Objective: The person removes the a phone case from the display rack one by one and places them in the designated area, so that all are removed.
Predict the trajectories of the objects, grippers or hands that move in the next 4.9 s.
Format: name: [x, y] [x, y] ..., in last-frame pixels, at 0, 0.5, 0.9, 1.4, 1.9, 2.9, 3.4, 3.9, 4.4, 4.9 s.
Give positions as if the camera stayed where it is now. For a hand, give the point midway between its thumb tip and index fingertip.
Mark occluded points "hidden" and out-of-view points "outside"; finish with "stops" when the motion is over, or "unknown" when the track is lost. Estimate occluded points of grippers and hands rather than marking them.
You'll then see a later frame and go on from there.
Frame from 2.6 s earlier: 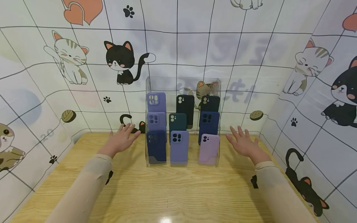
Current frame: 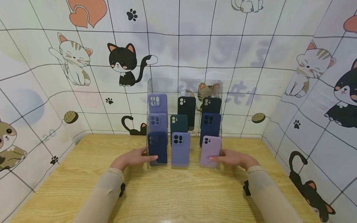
right hand: [216, 155] [216, 155] [216, 155] [217, 155] [217, 154] [223, 141] [221, 144] [216, 147] [216, 146] [216, 142]

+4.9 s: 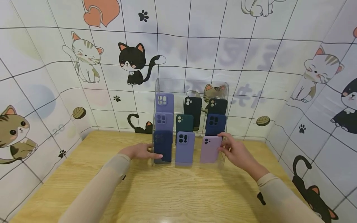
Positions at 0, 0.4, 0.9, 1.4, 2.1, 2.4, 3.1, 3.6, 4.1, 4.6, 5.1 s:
pink phone case: [211, 149] [202, 145] [180, 161] [161, 184] [150, 187] stops
right hand: [220, 143] [212, 138] [190, 150] [170, 171] [160, 174] [160, 174] [164, 166] [179, 139] [194, 129] [197, 135] [195, 140]

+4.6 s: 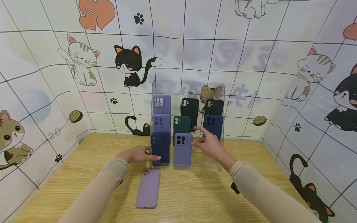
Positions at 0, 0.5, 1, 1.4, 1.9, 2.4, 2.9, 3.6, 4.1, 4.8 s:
lavender phone case: [182, 149] [183, 149] [183, 149] [184, 149] [185, 149] [186, 144] [185, 146] [178, 161] [173, 174] [171, 187]
right hand: [195, 135] [192, 141] [192, 143] [192, 142] [194, 142] [197, 136] [195, 137] [188, 151] [183, 162] [179, 174]

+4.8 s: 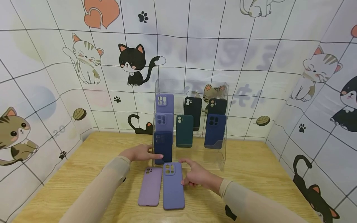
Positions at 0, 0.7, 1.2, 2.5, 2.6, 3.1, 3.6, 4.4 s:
right hand: [181, 173] [182, 176] [182, 177] [182, 178] [181, 178] [181, 174] [183, 149] [171, 138]

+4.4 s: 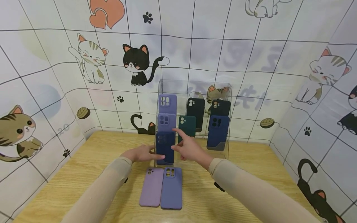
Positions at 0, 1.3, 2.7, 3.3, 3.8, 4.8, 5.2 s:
navy blue phone case: [165, 147] [166, 148] [171, 142] [186, 145] [191, 155] [193, 180] [194, 184]
right hand: [173, 138] [175, 142] [180, 135] [197, 136] [203, 146] [203, 168] [204, 170]

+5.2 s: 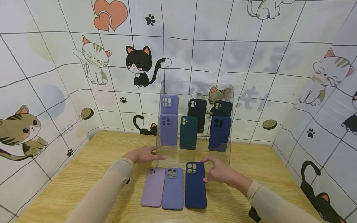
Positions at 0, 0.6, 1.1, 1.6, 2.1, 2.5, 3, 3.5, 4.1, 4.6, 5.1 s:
right hand: [205, 171] [203, 175] [204, 178] [205, 182] [204, 182] [204, 180] [206, 160] [219, 133] [230, 119] [228, 122] [225, 124]

